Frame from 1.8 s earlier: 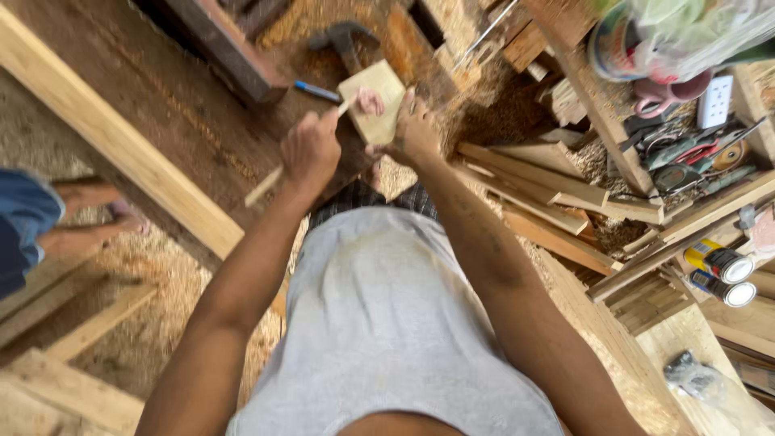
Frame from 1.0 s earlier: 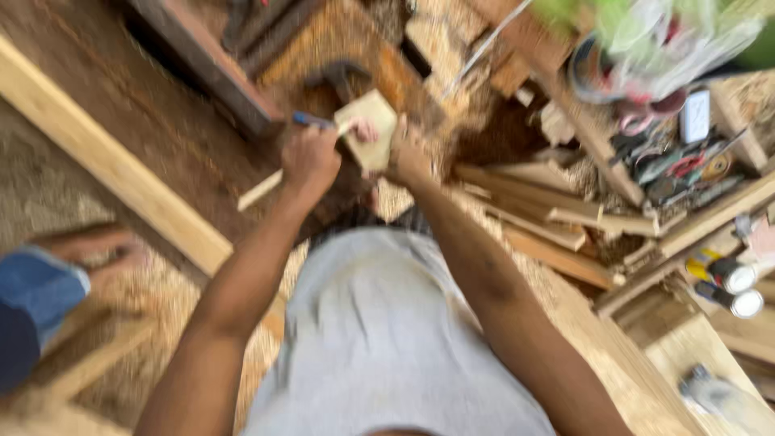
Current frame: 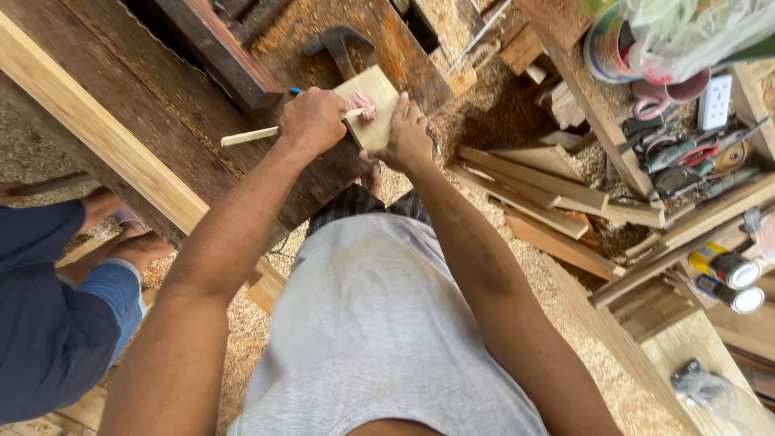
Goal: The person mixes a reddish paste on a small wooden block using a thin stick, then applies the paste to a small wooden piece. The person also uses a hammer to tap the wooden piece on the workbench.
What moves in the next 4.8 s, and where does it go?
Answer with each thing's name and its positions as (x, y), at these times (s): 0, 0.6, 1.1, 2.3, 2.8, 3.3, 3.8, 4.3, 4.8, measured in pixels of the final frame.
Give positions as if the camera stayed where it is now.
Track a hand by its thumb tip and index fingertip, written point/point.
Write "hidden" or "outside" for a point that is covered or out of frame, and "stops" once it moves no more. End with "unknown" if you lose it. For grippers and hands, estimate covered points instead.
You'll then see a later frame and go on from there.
thin wooden stick: (274, 131) (274, 158) (331, 128) (279, 176) (277, 181) (277, 171) (273, 164) (263, 147) (273, 171)
left hand: (332, 124)/(346, 119) (333, 130)/(337, 130) (327, 140)/(323, 118) (333, 141)/(341, 136) (329, 142)/(340, 135) (335, 133)/(341, 128) (328, 138)/(339, 136) (328, 118)/(334, 118) (338, 132)/(346, 130)

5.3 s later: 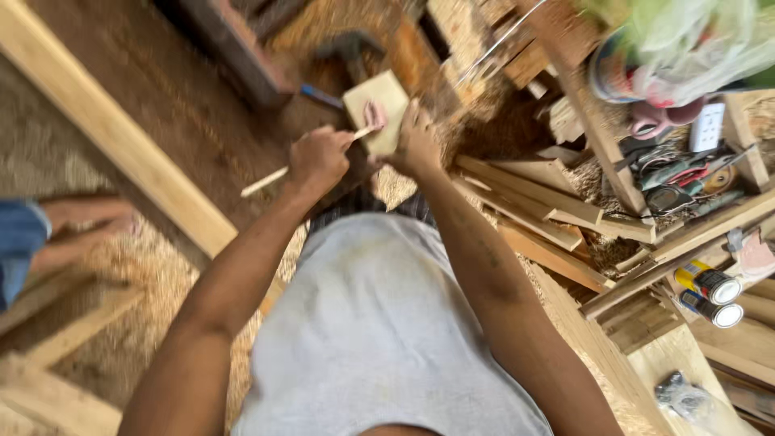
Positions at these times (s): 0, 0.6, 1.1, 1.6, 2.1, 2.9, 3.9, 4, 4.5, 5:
small pale wooden block with paste: (378, 110) (375, 104) (376, 105) (376, 97) (376, 98) (379, 93) (372, 98) (380, 90) (383, 87) (374, 97)
thin wooden stick: (285, 172) (274, 169) (279, 167) (283, 180) (288, 181) (286, 132) (287, 126) (299, 123) (348, 103) (271, 149)
left hand: (342, 132)/(354, 126) (336, 121)/(342, 114) (329, 125)/(336, 111) (333, 123)/(339, 112) (345, 132)/(354, 123) (339, 116)/(353, 119) (348, 112)/(353, 108) (350, 117)/(353, 118) (336, 114)/(343, 112) (335, 111)/(346, 107)

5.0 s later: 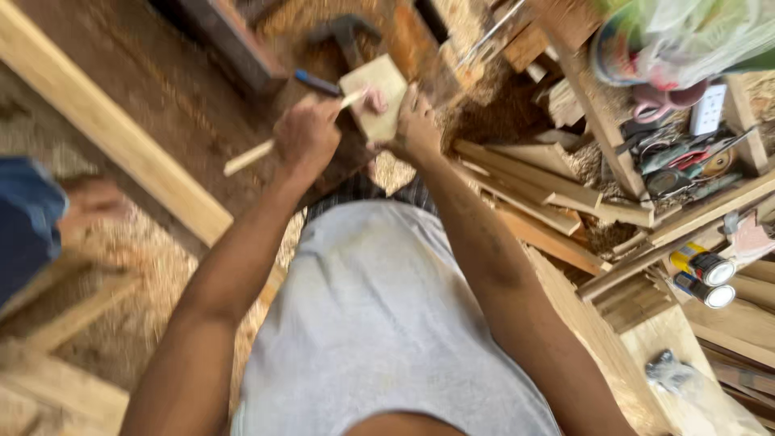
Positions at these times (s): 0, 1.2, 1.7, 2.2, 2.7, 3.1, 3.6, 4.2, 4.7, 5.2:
thin wooden stick: (270, 147) (277, 129) (275, 149) (279, 141) (271, 159) (285, 163) (345, 100) (287, 152) (285, 139) (278, 144)
left hand: (336, 110)/(346, 106) (346, 100)/(351, 100) (333, 107)/(346, 111) (343, 107)/(347, 105) (334, 105)/(337, 100) (341, 116)/(342, 105) (337, 114)/(340, 108) (350, 117)/(353, 111) (340, 112)/(345, 111) (336, 107)/(338, 95)

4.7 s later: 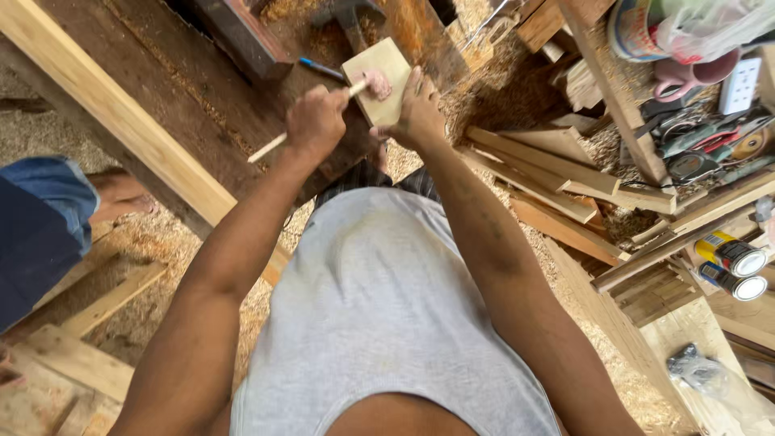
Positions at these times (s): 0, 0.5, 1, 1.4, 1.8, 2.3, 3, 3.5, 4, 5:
small pale wooden block with paste: (378, 80) (376, 85) (377, 87) (383, 92) (382, 92) (379, 84) (385, 73) (374, 70) (368, 55) (372, 65)
thin wooden stick: (282, 138) (276, 143) (275, 130) (295, 176) (283, 153) (348, 106) (345, 80) (273, 143) (283, 133) (341, 86)
left hand: (336, 110)/(341, 109) (332, 105)/(335, 93) (324, 113)/(336, 96) (332, 136)/(338, 118) (320, 110)/(333, 103) (333, 132)/(343, 112) (337, 101)/(336, 89) (332, 91)/(336, 82) (331, 94)/(344, 88) (332, 92)/(334, 84)
right hand: (369, 147)/(418, 78) (368, 143)/(419, 76) (368, 145)/(422, 76) (373, 146)/(426, 72) (375, 146)/(426, 71) (365, 139)/(422, 68) (370, 133)/(426, 59) (367, 134)/(418, 54) stops

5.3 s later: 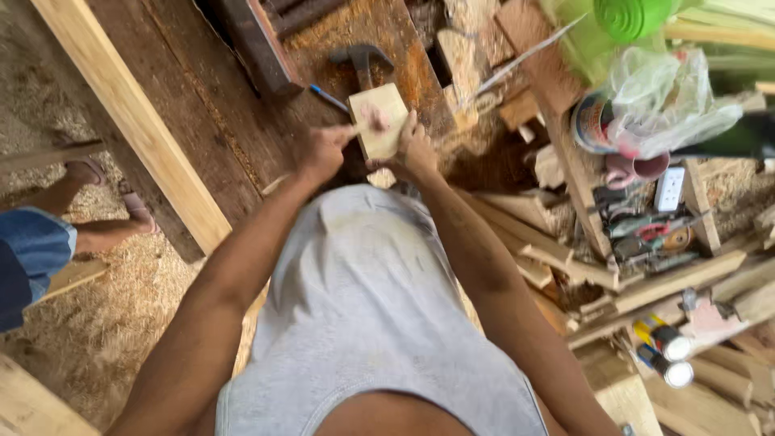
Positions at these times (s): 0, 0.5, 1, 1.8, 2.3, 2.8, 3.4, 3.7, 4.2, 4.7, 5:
small pale wooden block with paste: (379, 120) (376, 127) (378, 131) (378, 131) (382, 131) (383, 123) (383, 130) (383, 134) (378, 135) stops
thin wooden stick: (345, 133) (279, 175) (281, 178) (348, 147) (291, 170) (289, 162) (288, 157) (280, 150) (283, 161) (289, 155) (283, 150)
left hand: (337, 142)/(350, 135) (341, 148)/(348, 144) (329, 152)/(338, 141) (341, 159)/(344, 148) (349, 149)/(354, 145) (343, 142)/(347, 144) (339, 140)/(344, 134) (333, 124)/(332, 124) (348, 140)/(350, 139) (346, 141)/(354, 139) (344, 144)/(346, 145)

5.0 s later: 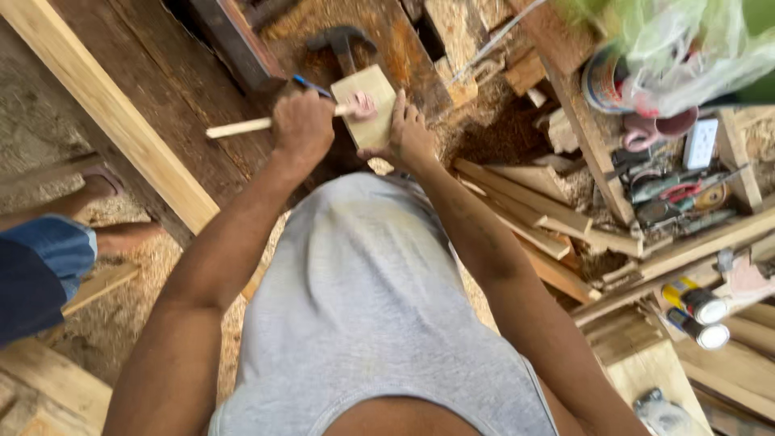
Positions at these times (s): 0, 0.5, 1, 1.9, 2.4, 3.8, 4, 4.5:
small pale wooden block with paste: (364, 107) (371, 105) (369, 98) (273, 158) (273, 128) stops
thin wooden stick: (268, 122) (269, 149) (336, 114) (244, 223) (252, 186) (198, 195) stops
small brown wooden piece: (253, 288) (253, 288) (253, 288) (253, 288) (168, 346) (253, 175) (264, 151) (423, 128)
claw hammer: (341, 47) (341, 47) (341, 47) (341, 47) (341, 47) (341, 47) (341, 47) (357, 34)
left hand: (332, 114)/(335, 114) (323, 112)/(324, 103) (329, 129)/(336, 117) (263, 198)/(264, 191) (279, 251)/(248, 263) (296, 141)/(316, 150) (312, 131)/(328, 133) (383, 94)/(359, 76)
right hand: (361, 158)/(411, 88) (359, 154)/(412, 88) (356, 147)/(412, 82) (298, 193)/(285, 122) (301, 158)/(278, 97) (361, 170)/(356, 150) (361, 164)/(363, 137) (454, 153)/(463, 140)

